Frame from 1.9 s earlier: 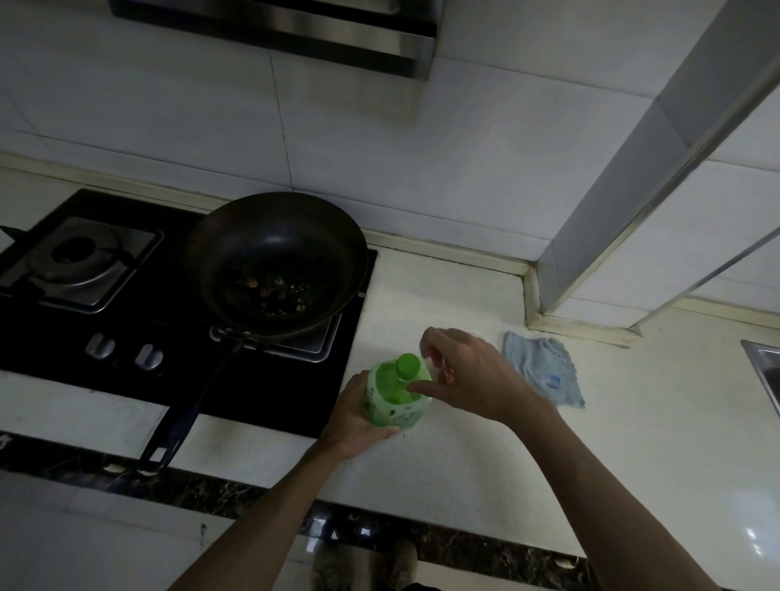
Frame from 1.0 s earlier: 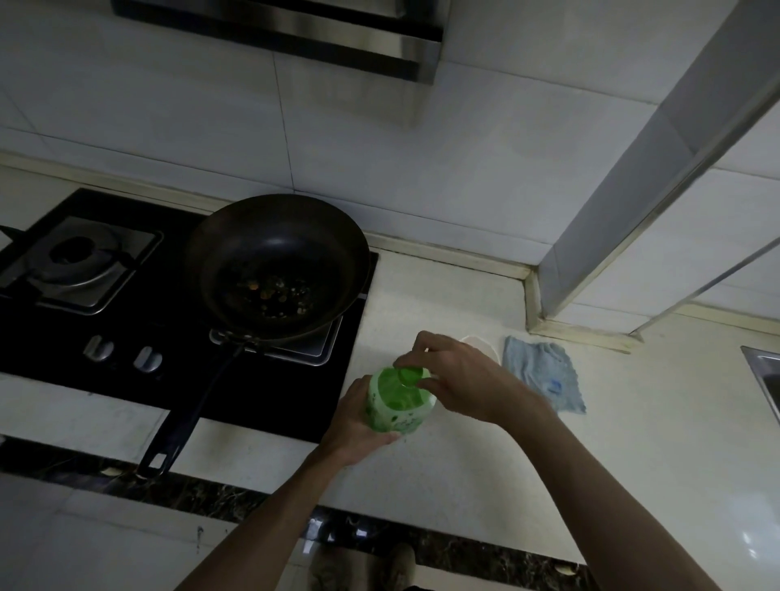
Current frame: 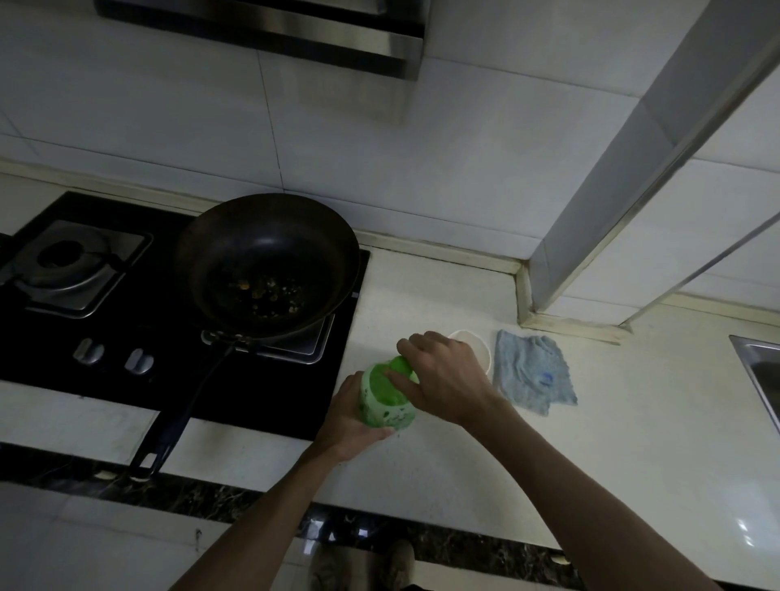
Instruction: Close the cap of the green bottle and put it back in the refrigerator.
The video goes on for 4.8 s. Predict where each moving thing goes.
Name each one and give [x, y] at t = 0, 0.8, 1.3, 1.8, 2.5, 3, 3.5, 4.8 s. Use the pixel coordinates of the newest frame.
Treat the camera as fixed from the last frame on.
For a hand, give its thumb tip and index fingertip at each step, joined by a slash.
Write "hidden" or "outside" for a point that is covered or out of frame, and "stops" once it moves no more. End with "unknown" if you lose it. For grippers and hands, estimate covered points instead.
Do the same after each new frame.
green tea bottle: [386, 400] [387, 399] [390, 394] [383, 376] [342, 219] [1, 94] hidden hidden
green bottle cap: [400, 367] [399, 368] [403, 366] [402, 341] [379, 79] hidden hidden hidden
left hand: [395, 431]/[381, 382] [394, 432]/[379, 384] [395, 433]/[383, 383] [392, 424]/[374, 374] [280, 291]/[330, 266] outside/[135, 238] unknown
right hand: [386, 367]/[409, 364] [385, 371]/[399, 357] [377, 397]/[407, 360] [359, 387]/[410, 329] [305, 203]/[385, 109] outside unknown

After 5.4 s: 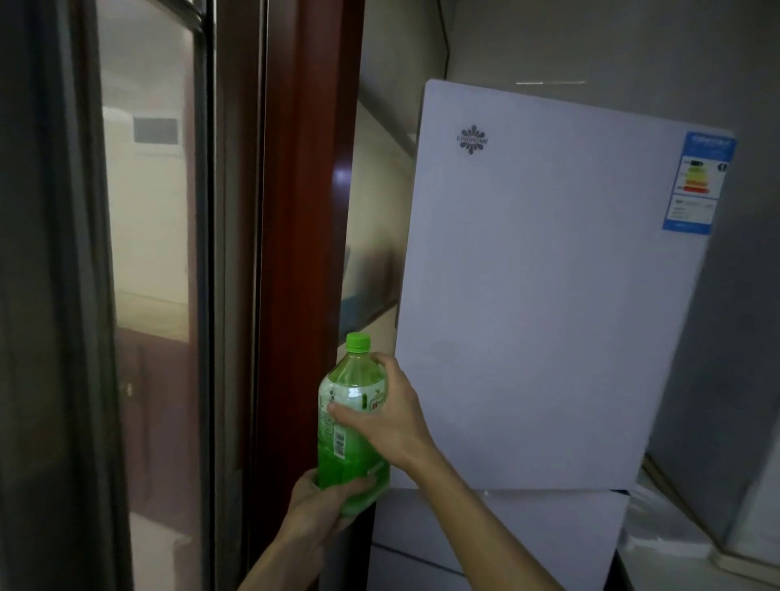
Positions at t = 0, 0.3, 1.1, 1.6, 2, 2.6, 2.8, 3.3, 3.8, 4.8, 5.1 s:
green tea bottle: [353, 426] [352, 419] [351, 406] [352, 385] [352, 389] [384, 384] [397, 375] [428, 359] [465, 325] [471, 297] [469, 300]
green bottle cap: [358, 342] [357, 337] [358, 329] [354, 311] [356, 317] [393, 314] [410, 306] [440, 297] [478, 280] [478, 264] [476, 268]
white refrigerator door: [548, 299] [548, 299] [548, 299] [548, 299] [538, 298] [572, 307] [754, 355] stops
left hand: [379, 490]/[357, 473] [377, 477]/[355, 462] [381, 463]/[358, 444] [377, 422]/[343, 410] [378, 428]/[340, 415] [408, 431]/[382, 414] [428, 426]/[396, 407] [451, 410]/[426, 390] [487, 359]/[461, 354] [484, 318]/[462, 319] [481, 325]/[461, 323]
right hand: [326, 409]/[359, 358] [325, 400]/[357, 351] [327, 387]/[357, 347] [366, 316]/[364, 317] [362, 333]/[372, 333] [364, 365]/[416, 333] [383, 359]/[433, 326] [416, 342]/[445, 317] [450, 312]/[481, 297] [462, 289]/[481, 277] [459, 288]/[479, 281]

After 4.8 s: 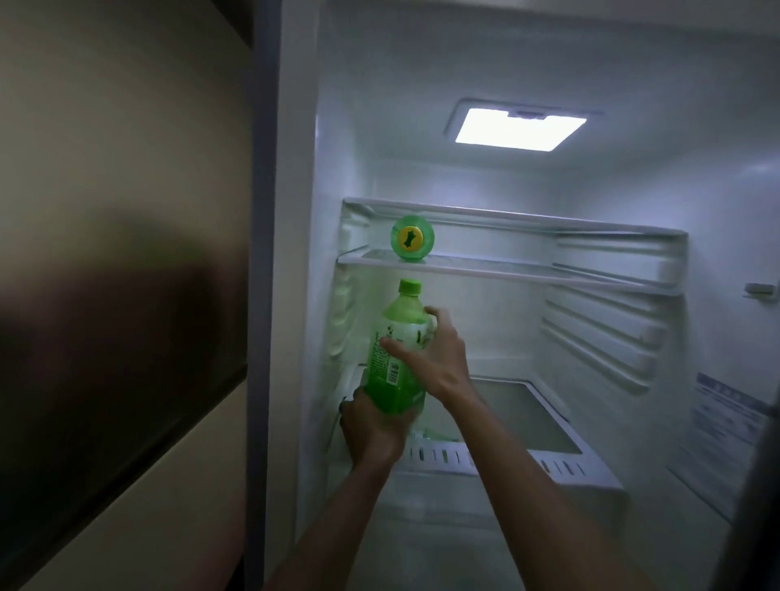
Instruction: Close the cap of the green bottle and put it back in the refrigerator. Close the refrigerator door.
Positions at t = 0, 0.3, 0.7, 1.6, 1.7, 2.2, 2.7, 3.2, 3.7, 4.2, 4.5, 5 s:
left hand: [429, 400]/[384, 396] [421, 402]/[384, 395] [414, 393]/[377, 383] [409, 405]/[392, 393] [412, 415]/[395, 400] [413, 515]/[377, 474] unknown
right hand: [381, 345]/[418, 314] [376, 339]/[413, 315] [378, 338]/[415, 312] [442, 384]/[452, 356] [445, 401]/[456, 368] [467, 519]/[478, 452] unknown

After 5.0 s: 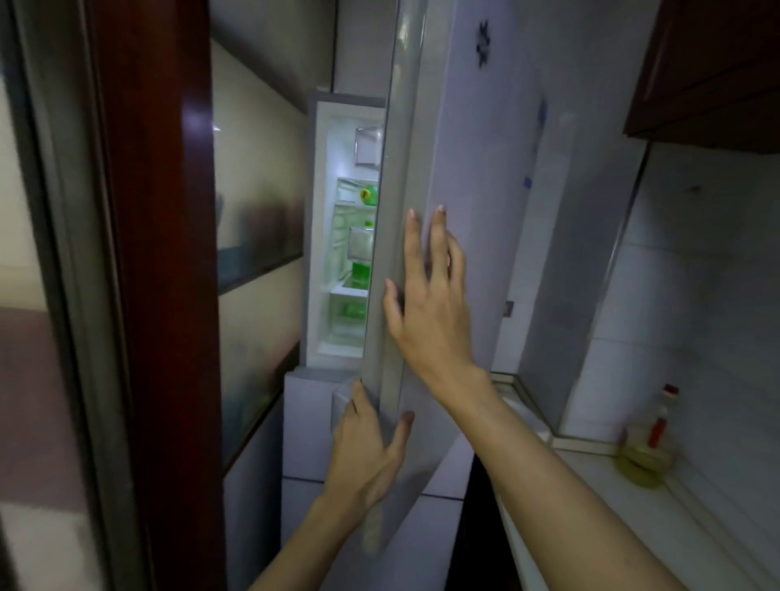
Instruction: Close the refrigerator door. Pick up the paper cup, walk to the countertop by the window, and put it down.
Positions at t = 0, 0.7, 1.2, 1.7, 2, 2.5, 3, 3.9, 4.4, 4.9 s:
white refrigerator door: [457, 250] [425, 235] [414, 237] [407, 233] [403, 232] [389, 239] [379, 236] [385, 227] stops
left hand: [414, 407]/[374, 385] [304, 348]/[282, 327] [289, 317]/[279, 308] [293, 299]/[283, 297] [294, 295]/[286, 293] [297, 294]/[290, 291] [300, 290]/[292, 290] [319, 309]/[307, 292] [342, 346]/[334, 335] [449, 409]/[438, 394]
right hand: [389, 280]/[420, 215] [289, 260]/[297, 207] [281, 263]/[283, 216] [292, 256]/[287, 217] [297, 251]/[290, 216] [298, 246]/[293, 214] [297, 249]/[295, 215] [338, 301]/[345, 286] [375, 350]/[389, 337] [490, 434]/[509, 413]

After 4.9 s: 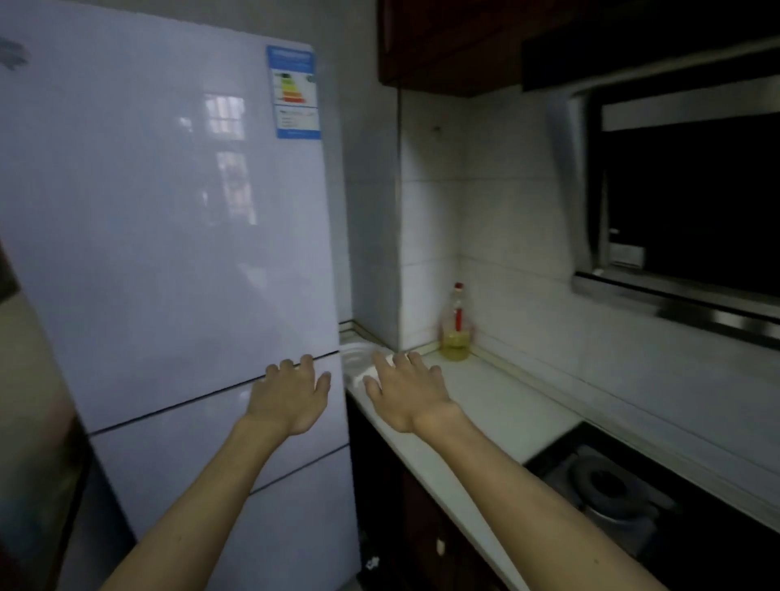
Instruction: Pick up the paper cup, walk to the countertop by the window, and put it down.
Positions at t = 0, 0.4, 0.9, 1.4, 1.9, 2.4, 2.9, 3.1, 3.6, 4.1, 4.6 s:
left hand: [326, 370]/[308, 363] [572, 415]/[538, 395] outside outside unknown
right hand: [370, 373]/[377, 349] [644, 438]/[642, 403] outside unknown

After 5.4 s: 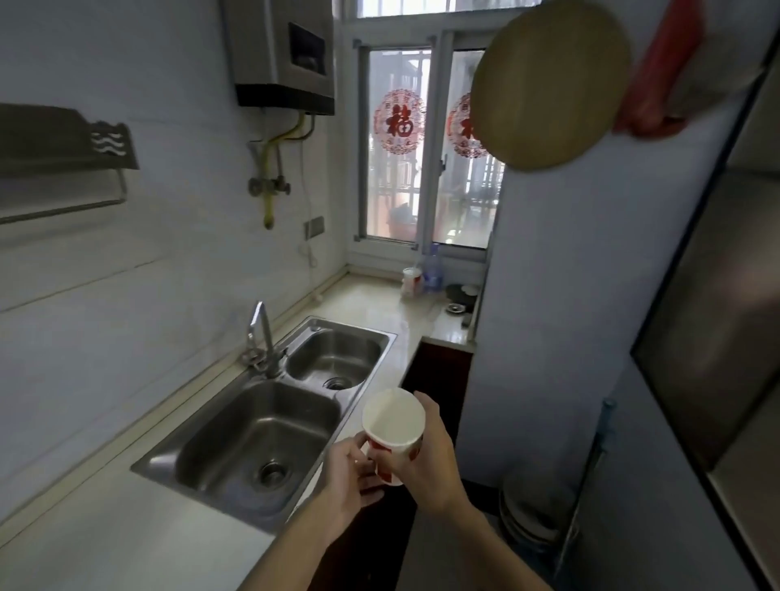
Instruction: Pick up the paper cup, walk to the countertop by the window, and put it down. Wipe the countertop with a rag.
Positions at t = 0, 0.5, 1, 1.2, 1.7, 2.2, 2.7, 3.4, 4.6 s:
red and white paper cup: [394, 431] [431, 342] [438, 309] [441, 298] [434, 287] [419, 285] [415, 291] [413, 291] [416, 275]
left hand: [367, 466]/[390, 437] [414, 359]/[428, 357] [422, 325]/[431, 328] [425, 313]/[433, 314] [421, 298]/[427, 300] [406, 301]/[412, 299] [403, 303]/[410, 303] [402, 305]/[409, 305] [375, 245]/[366, 248]
right hand: [373, 454]/[403, 397] [417, 353]/[443, 324] [426, 318]/[443, 294] [430, 311]/[446, 288] [424, 298]/[437, 281] [411, 295]/[421, 279] [407, 300]/[418, 289] [407, 299]/[415, 291] [388, 248]/[389, 250]

